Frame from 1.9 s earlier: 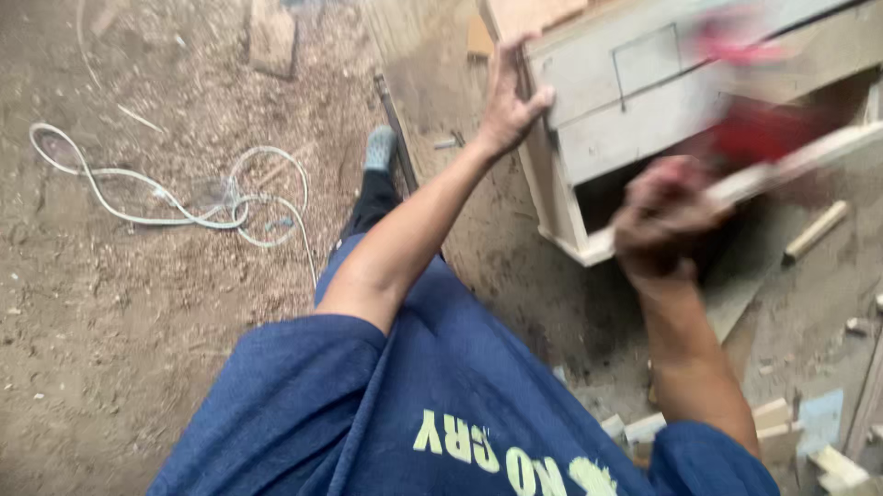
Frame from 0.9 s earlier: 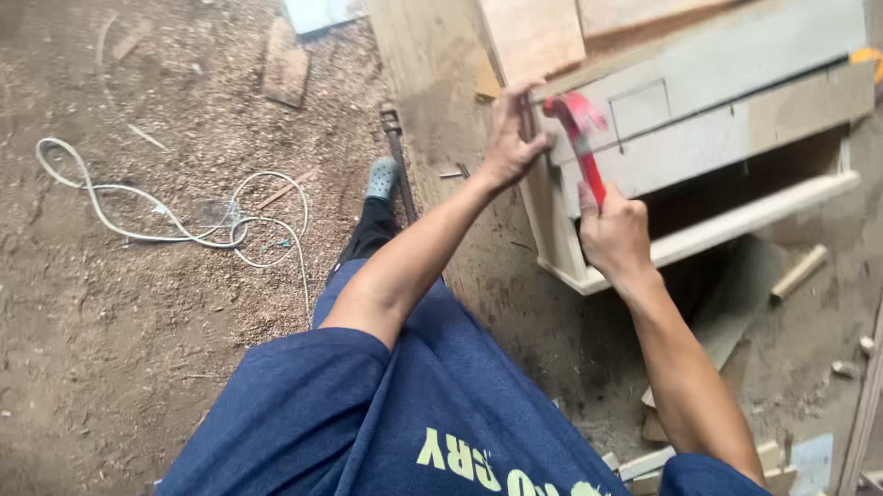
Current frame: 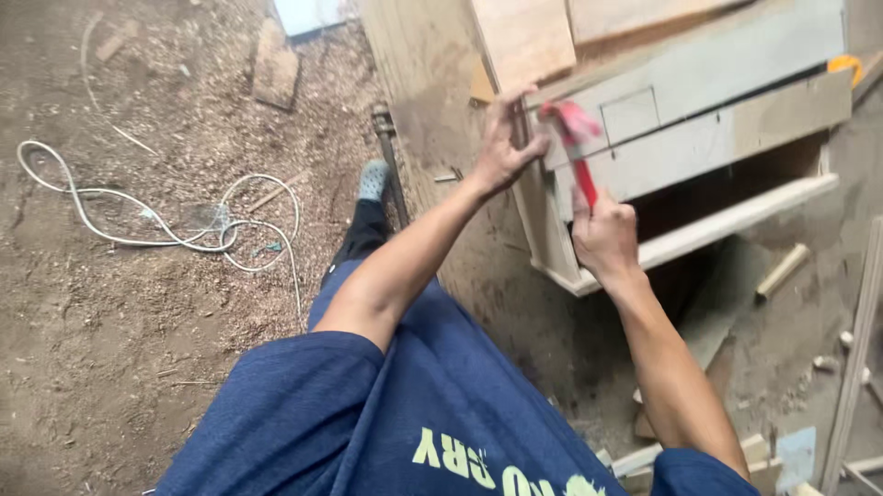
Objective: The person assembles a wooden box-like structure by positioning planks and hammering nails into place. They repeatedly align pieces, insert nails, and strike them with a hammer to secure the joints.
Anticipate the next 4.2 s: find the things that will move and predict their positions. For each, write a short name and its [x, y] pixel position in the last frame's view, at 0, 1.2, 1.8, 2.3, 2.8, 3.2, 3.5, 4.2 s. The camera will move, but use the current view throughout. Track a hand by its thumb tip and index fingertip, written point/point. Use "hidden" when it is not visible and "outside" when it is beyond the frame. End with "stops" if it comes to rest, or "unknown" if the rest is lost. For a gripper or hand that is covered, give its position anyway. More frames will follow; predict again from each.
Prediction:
red claw hammer: [584, 176] [585, 183] [653, 176] [638, 161] [613, 172] [685, 194] [695, 198] [510, 60]
plain two-tone plywood plank: [706, 143] [706, 143] [706, 143] [706, 143] [706, 143] [706, 143] [706, 143] [672, 146]
left hand: [550, 134]/[534, 82] [560, 158]/[538, 82] [553, 164]/[529, 78] [547, 132]/[531, 75] [555, 150]/[546, 67] [596, 130]/[605, 45] unknown
right hand: [581, 189]/[592, 197] [583, 189]/[593, 195] [632, 191]/[629, 203] [608, 170]/[604, 181] [596, 180]/[590, 204] [655, 187]/[647, 212] [661, 185]/[652, 206] [660, 152]/[687, 167]

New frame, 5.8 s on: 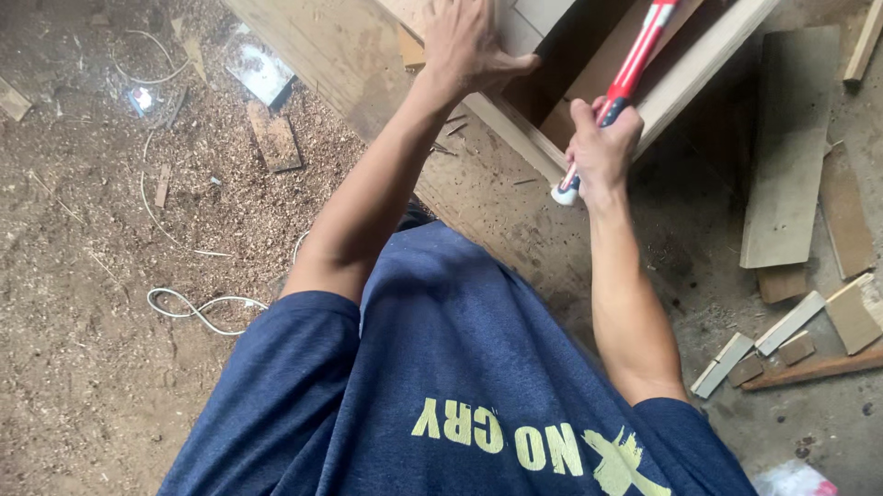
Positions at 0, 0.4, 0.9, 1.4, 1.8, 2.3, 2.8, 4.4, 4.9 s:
red claw hammer: [629, 72] [618, 89] [622, 91] [621, 96] [609, 106] [585, 97] [554, 65] [540, 84] [536, 88]
small metal nail: hidden hidden hidden [424, 167] [438, 153] hidden hidden hidden hidden
right hand: [574, 110]/[588, 115] [561, 118]/[577, 122] [563, 119]/[580, 123] [570, 115]/[588, 119] [568, 112]/[580, 124] [533, 109]/[550, 115] [503, 72]/[522, 83] [502, 87]/[517, 87] [498, 85]/[510, 89]

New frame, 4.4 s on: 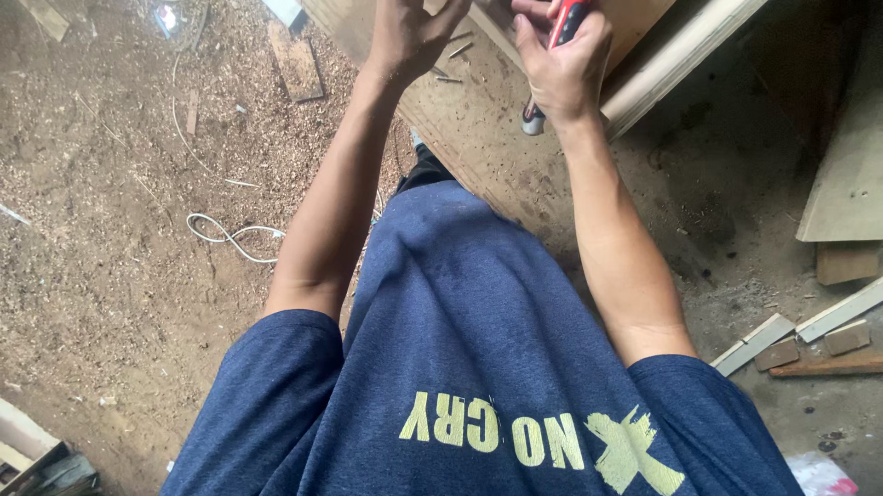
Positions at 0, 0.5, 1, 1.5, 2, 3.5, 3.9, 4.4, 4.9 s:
red claw hammer: [568, 14] [562, 19] [585, 2] [567, 33] [534, 44] [529, 44] [534, 35] outside [541, 28]
small metal nail: hidden hidden hidden hidden outside outside [467, 3] [467, 3] outside
right hand: [520, 17]/[539, 18] [514, 15]/[529, 20] [551, 5]/[547, 32] [553, 52]/[569, 59] [533, 76]/[557, 90] [532, 59]/[557, 79] [538, 67]/[566, 86] [574, 28]/[611, 45] [532, 57]/[565, 77]

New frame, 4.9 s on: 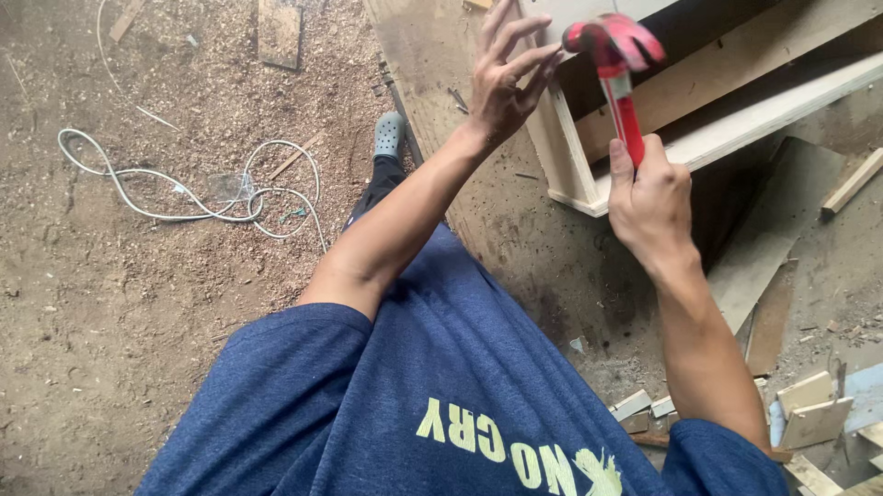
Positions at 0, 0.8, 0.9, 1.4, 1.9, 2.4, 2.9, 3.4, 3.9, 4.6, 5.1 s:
red claw hammer: [626, 121] [720, 94] [680, 91] [626, 123] [640, 125] [625, 119] [617, 124] [656, 113] [672, 118] [632, 134] [661, 120]
small metal nail: [561, 48] [556, 45] [559, 39] [559, 45] [554, 48] [556, 47] [558, 51] [559, 50] [569, 52] [568, 63] [557, 72]
left hand: [556, 59]/[557, 52] [552, 62]/[559, 52] [552, 62]/[559, 50] [551, 61]/[556, 56] [554, 62]/[558, 60] [548, 62]/[555, 60] [550, 67]/[556, 64] [557, 68]/[557, 69] [559, 71]/[561, 73] [558, 73]/[561, 75] [558, 77]/[544, 40]
right hand: [616, 144]/[623, 166] [685, 124]/[667, 149] [666, 126]/[654, 154] [615, 142]/[622, 168] [629, 146]/[630, 166] [619, 145]/[628, 162] [613, 152]/[620, 169] [633, 148]/[632, 167] [610, 146]/[613, 164] [628, 156]/[633, 176] [647, 147]/[656, 169]

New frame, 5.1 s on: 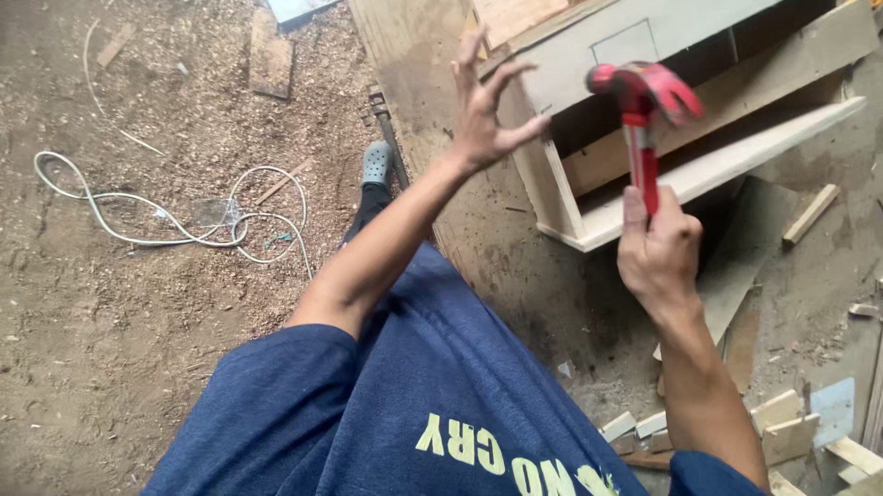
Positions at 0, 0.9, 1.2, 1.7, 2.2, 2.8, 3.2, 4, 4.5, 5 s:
red claw hammer: [643, 163] [630, 166] [589, 163] [611, 163] [621, 169] [597, 181] [617, 170] [636, 134] [605, 141] [587, 158]
left hand: [547, 114]/[535, 78] [544, 112]/[537, 113] [542, 114]/[538, 114] [545, 117]/[539, 115] [542, 121]/[539, 116] [546, 124]/[540, 122] [544, 122]/[540, 117] [549, 119]/[535, 94] [550, 108]/[539, 65] [546, 115]/[535, 72]
right hand: [631, 187]/[637, 206] [613, 182]/[616, 192] [609, 180]/[606, 190] [610, 183]/[614, 191] [612, 191]/[618, 192] [581, 195]/[589, 206] [586, 204]/[594, 213] [616, 166]/[620, 186] [602, 167]/[613, 184] [604, 168]/[608, 178]

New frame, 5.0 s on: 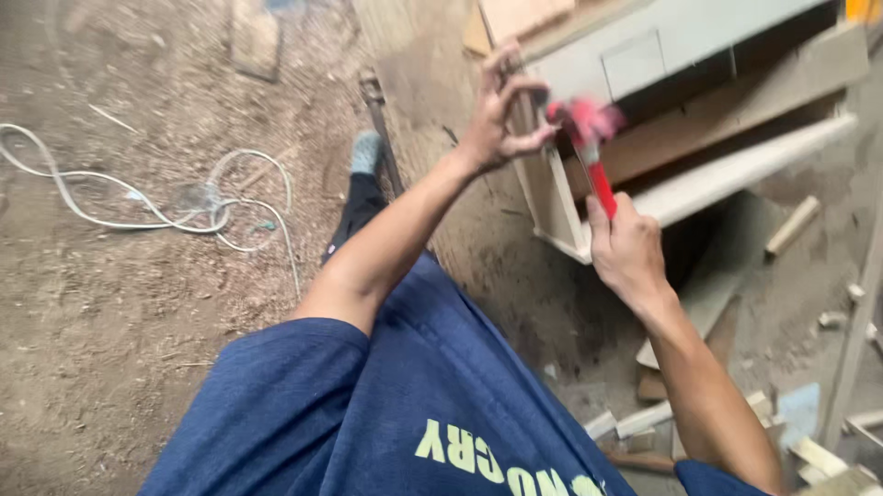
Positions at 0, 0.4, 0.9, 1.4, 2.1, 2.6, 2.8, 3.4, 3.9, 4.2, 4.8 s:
red claw hammer: [597, 176] [663, 178] [606, 187] [664, 178] [624, 198] [792, 218] [642, 194] [622, 189] [635, 191] [607, 188] [596, 211]
left hand: [550, 126]/[542, 83] [549, 131]/[540, 88] [549, 133]/[541, 88] [551, 148]/[542, 93] [556, 164]/[555, 90] [556, 161]/[554, 91] [551, 158]/[555, 92] [551, 154]/[556, 85] [548, 152]/[554, 87] stops
right hand: [615, 188]/[616, 196] [613, 200]/[617, 212] [605, 202]/[617, 213] [600, 211]/[607, 217] [626, 204]/[635, 217] [692, 208]/[678, 226] [640, 215]/[645, 212] [641, 210]/[640, 212] [623, 208]/[625, 218] [612, 219]/[614, 223] [612, 219]/[613, 225]

